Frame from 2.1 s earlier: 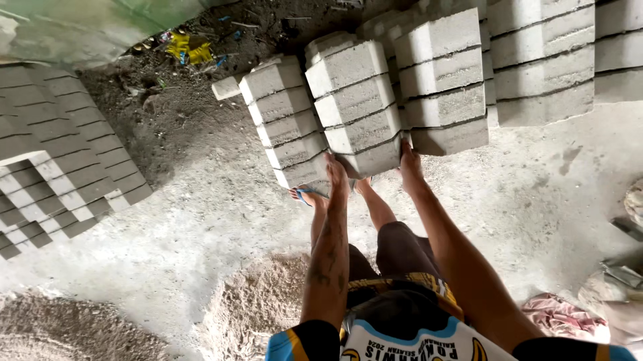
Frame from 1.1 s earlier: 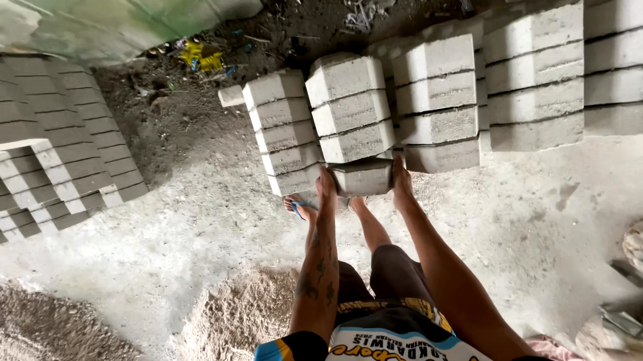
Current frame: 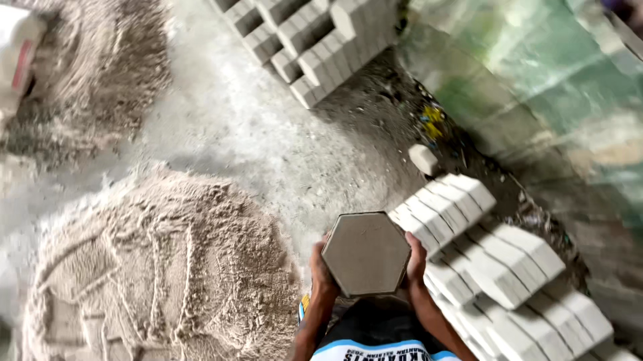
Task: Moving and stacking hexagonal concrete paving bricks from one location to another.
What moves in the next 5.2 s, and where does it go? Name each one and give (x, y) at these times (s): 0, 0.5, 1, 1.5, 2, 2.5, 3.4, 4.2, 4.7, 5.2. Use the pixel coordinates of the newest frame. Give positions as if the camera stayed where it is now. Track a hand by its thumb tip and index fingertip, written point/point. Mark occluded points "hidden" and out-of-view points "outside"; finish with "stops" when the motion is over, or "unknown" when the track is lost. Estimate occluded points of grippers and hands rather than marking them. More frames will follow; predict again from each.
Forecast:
hexagonal gray concrete paving brick: (366, 254) (241, 198) (99, 129) outside outside outside outside outside outside outside
left hand: (330, 240)/(339, 236) (196, 211)/(205, 204) (72, 164)/(85, 152) outside outside outside outside outside outside outside
right hand: (409, 232)/(403, 232) (266, 156)/(258, 161) (95, 84)/(95, 100) outside outside outside outside outside outside outside

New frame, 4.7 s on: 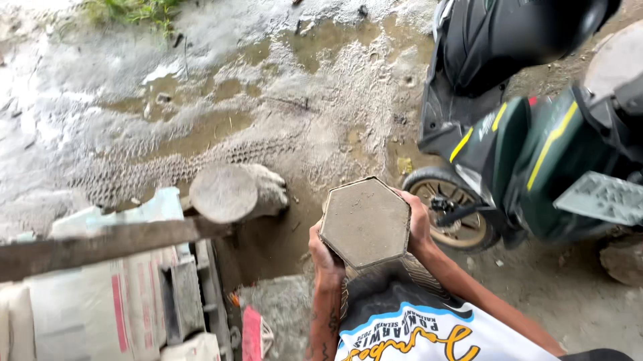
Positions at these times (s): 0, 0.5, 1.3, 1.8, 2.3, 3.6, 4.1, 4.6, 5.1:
hexagonal gray concrete paving brick: (366, 224) (319, 6) outside outside outside outside outside hidden hidden
left hand: (325, 215)/(336, 217) outside outside outside outside outside outside unknown
right hand: (405, 189)/(389, 189) outside/(354, 6) outside outside outside outside outside unknown

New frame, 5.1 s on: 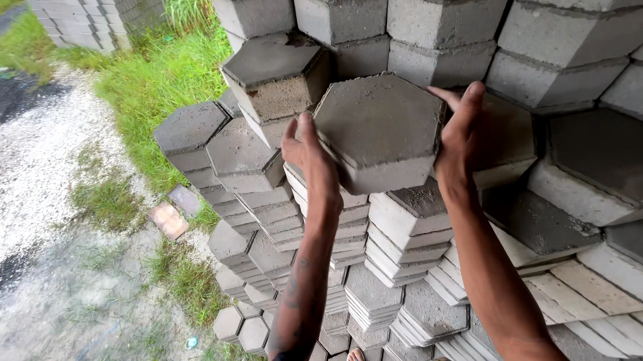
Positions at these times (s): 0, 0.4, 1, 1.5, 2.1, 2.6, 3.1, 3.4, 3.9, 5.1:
hexagonal gray concrete paving brick: (380, 130) (369, 112) (374, 80) (377, 83) (377, 76) (372, 92) (387, 104) (389, 101) (388, 101) (381, 78)
left hand: (299, 111)/(295, 126) (339, 149)/(291, 114) (391, 127)/(330, 97) (393, 128)/(337, 96) (377, 127)/(328, 90) (378, 157)/(340, 121) (372, 151)/(328, 118) (424, 171)/(353, 117) (375, 144)/(341, 105) (387, 126)/(338, 92)
right hand: (473, 89)/(426, 84) (431, 123)/(448, 101) (392, 125)/(428, 98) (400, 123)/(438, 95) (396, 118)/(433, 105) (433, 84)/(450, 72) (428, 133)/(471, 103) (429, 107)/(469, 91) (400, 144)/(485, 85) (384, 107)/(446, 77)

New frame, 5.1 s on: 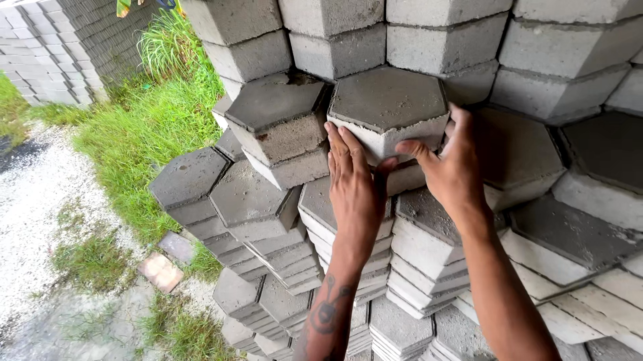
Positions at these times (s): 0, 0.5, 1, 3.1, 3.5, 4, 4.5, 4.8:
left hand: (400, 158)/(343, 128) (395, 161)/(344, 139) (398, 183)/(349, 154) outside unknown
right hand: (393, 139)/(450, 102) (401, 143)/(446, 106) (414, 173)/(460, 132) outside unknown

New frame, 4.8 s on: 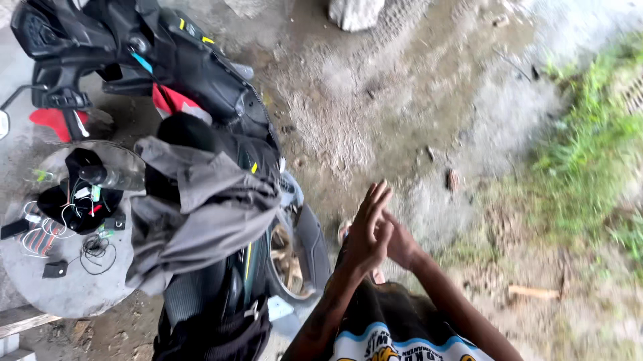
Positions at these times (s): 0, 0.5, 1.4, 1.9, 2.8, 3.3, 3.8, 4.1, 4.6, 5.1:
left hand: (387, 221)/(393, 190) (356, 12)/outside outside outside outside outside outside outside outside outside
right hand: (387, 204)/(363, 213) outside/(331, 11) outside outside outside outside outside outside outside outside

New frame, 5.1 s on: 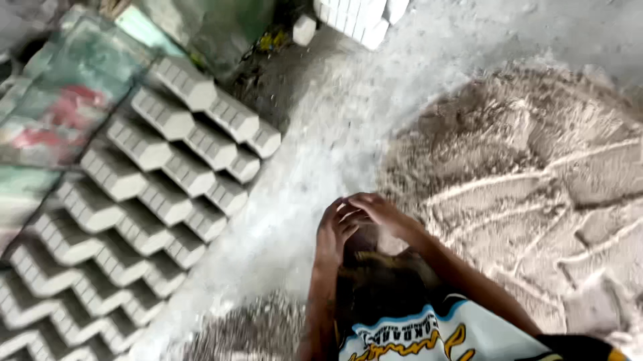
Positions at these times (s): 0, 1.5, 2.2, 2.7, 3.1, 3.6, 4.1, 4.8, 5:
hexagonal gray concrete paving brick: hidden outside outside outside outside outside outside (363, 181) (382, 244)
left hand: (334, 205)/(343, 197) outside outside outside outside outside outside/(399, 16) (391, 185)/(396, 199) (413, 248)/(418, 256)
right hand: (340, 199)/(343, 200) outside outside outside outside outside outside/(367, 7) (339, 198)/(344, 195) (360, 268)/(361, 256)

